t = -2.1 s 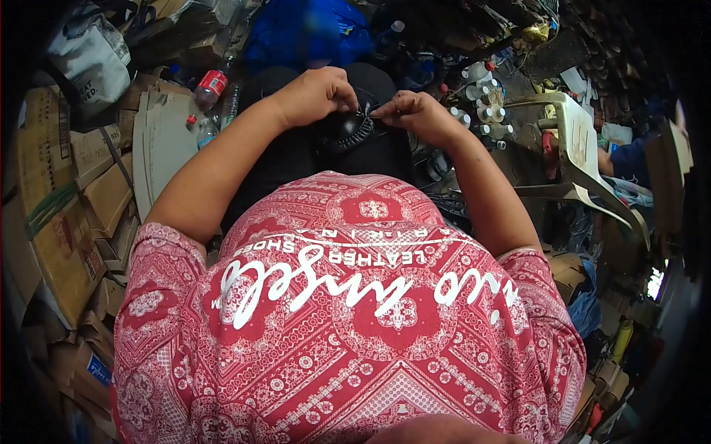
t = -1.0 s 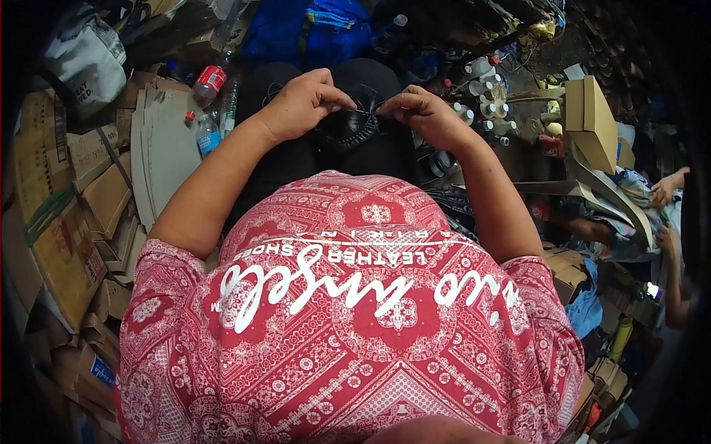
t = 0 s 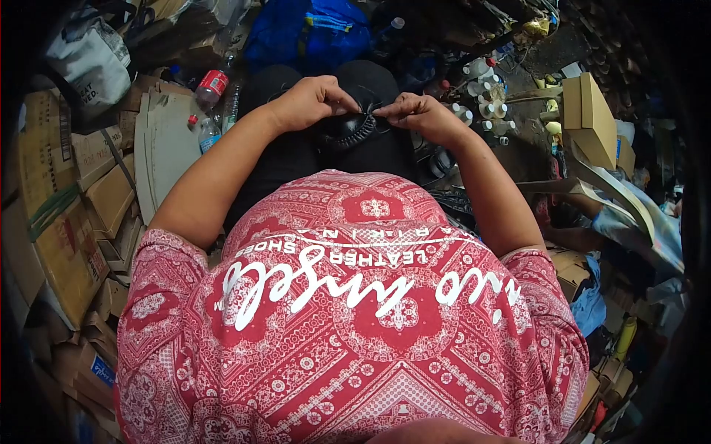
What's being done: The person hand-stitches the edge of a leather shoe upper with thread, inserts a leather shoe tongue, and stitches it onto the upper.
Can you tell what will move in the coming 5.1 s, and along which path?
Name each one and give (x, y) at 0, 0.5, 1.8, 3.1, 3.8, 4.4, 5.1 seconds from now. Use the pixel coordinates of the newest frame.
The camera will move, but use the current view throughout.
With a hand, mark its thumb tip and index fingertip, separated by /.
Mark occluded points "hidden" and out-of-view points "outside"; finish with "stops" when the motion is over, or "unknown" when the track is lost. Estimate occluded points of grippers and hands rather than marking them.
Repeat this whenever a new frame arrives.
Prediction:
black leather shoe upper: (351, 122) (351, 122) (358, 118) (352, 117) (326, 110) stops
black thread with needles: (367, 112) (366, 113) (369, 110) (355, 115) (325, 115) (355, 100) (346, 105)
left hand: (343, 114)/(357, 111) (343, 116)/(355, 113) (348, 109)/(348, 104) (312, 117)/(320, 116) (250, 119)/(262, 124) (229, 109)/(237, 80) (304, 93)/(311, 69)
right hand: (392, 124)/(375, 114) (386, 127)/(374, 113) (389, 115)/(393, 112) (399, 123)/(392, 120) (409, 68)/(389, 87) (467, 132)/(468, 115) (419, 99)/(409, 81)

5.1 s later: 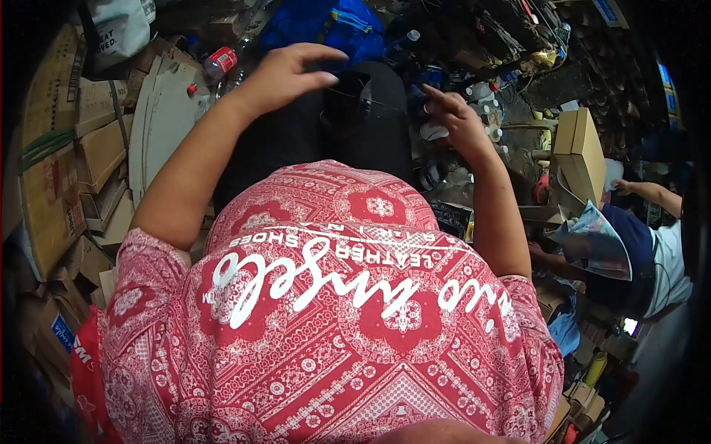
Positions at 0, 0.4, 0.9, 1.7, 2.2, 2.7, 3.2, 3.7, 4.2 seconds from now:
black leather shoe upper: (348, 100) (348, 110) (354, 116) (352, 115) (353, 115) (351, 118) (344, 108) (342, 104) (352, 102)
black thread with needles: (367, 101) (377, 102) (380, 111) (375, 111) (378, 112) (371, 112) (370, 115) (368, 105) (372, 109)
left hand: (332, 79)/(343, 58) (365, 101)/(363, 95) (368, 107)/(376, 105) (361, 103)/(373, 98) (361, 105)/(369, 101) (359, 110)/(368, 104) (298, 118)/(308, 101) (296, 33)/(290, 57) (218, 93)/(226, 71)
right hand: (435, 110)/(428, 91) (395, 103)/(389, 95) (389, 121)/(389, 113) (392, 117)/(382, 111) (398, 114)/(396, 106) (385, 118)/(382, 115) (378, 128)/(385, 117) (450, 80)/(445, 110) (446, 144)/(444, 131)

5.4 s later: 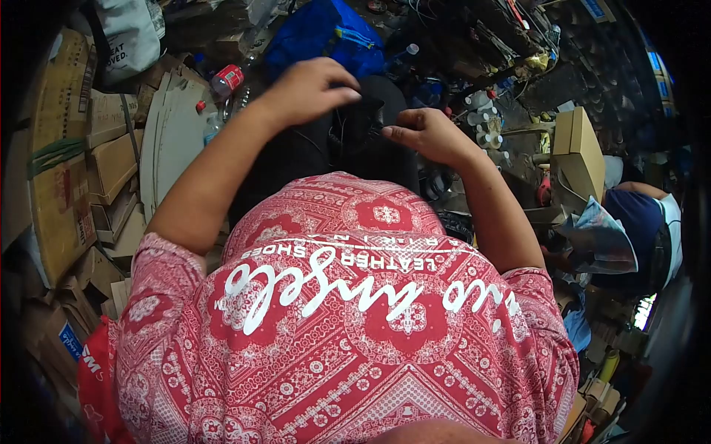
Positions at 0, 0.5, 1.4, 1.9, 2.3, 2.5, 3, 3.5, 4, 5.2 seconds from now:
black leather shoe upper: (358, 120) (356, 133) (359, 133) stops
black thread with needles: (377, 127) (415, 124) (381, 127) (379, 123) (377, 129) (376, 128) (380, 127) stops
left hand: (350, 93)/(347, 85) (382, 124)/(372, 116) (367, 119)/(380, 120) (369, 119)/(381, 120) (367, 121)/(381, 122) (368, 121)/(381, 122) (376, 121)/(382, 121) (370, 120)/(381, 121) (374, 120)/(384, 122) (370, 125)/(384, 123)
right hand: (386, 133)/(401, 135) (458, 120)/(454, 131) (398, 138)/(391, 129) (392, 136)/(387, 128) (395, 153)/(386, 137) (393, 148)/(386, 133) (395, 141)/(388, 130) stops

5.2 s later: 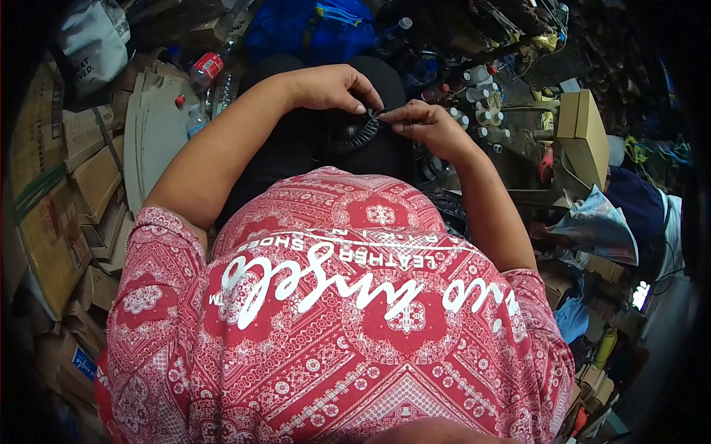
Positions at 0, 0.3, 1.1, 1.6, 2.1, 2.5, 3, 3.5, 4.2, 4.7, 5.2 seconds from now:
black thread with needles: (375, 115) (377, 116) (375, 115) (368, 114) (367, 121) (356, 119) (358, 122) (366, 121) hidden hidden hidden
left hand: (363, 113)/(377, 109) (364, 112)/(380, 107) (371, 111)/(377, 109) (360, 112)/(371, 108) (317, 106)/(347, 97) (336, 123)/(335, 116) (325, 125)/(337, 119) (346, 123)/(356, 116) (343, 129)/(353, 123) (344, 121)/(355, 116) (346, 122)/(357, 119)
right hand: (395, 130)/(383, 119) (397, 127)/(383, 118) (398, 123)/(385, 116) (383, 125)/(376, 117) (393, 141)/(384, 129) (390, 148)/(379, 129) (389, 147)/(378, 127) (393, 143)/(380, 128) (393, 140)/(380, 127) (396, 127)/(380, 121) (396, 127)/(380, 120)

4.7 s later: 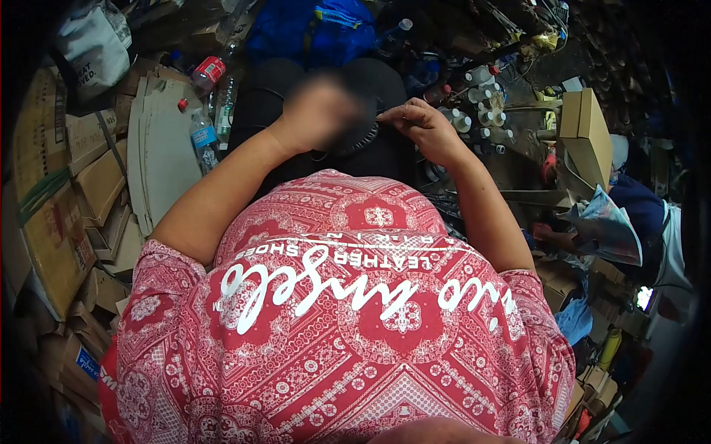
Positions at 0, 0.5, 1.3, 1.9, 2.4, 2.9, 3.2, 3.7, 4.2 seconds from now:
left hand: (346, 118)/(357, 114) (348, 120)/(359, 117) (341, 120)/(349, 115) (334, 110)/(344, 106) (345, 115)/(356, 112) (349, 119)/(360, 117) (360, 114)/(366, 114) (356, 121)/(359, 112) (355, 120)/(355, 113)

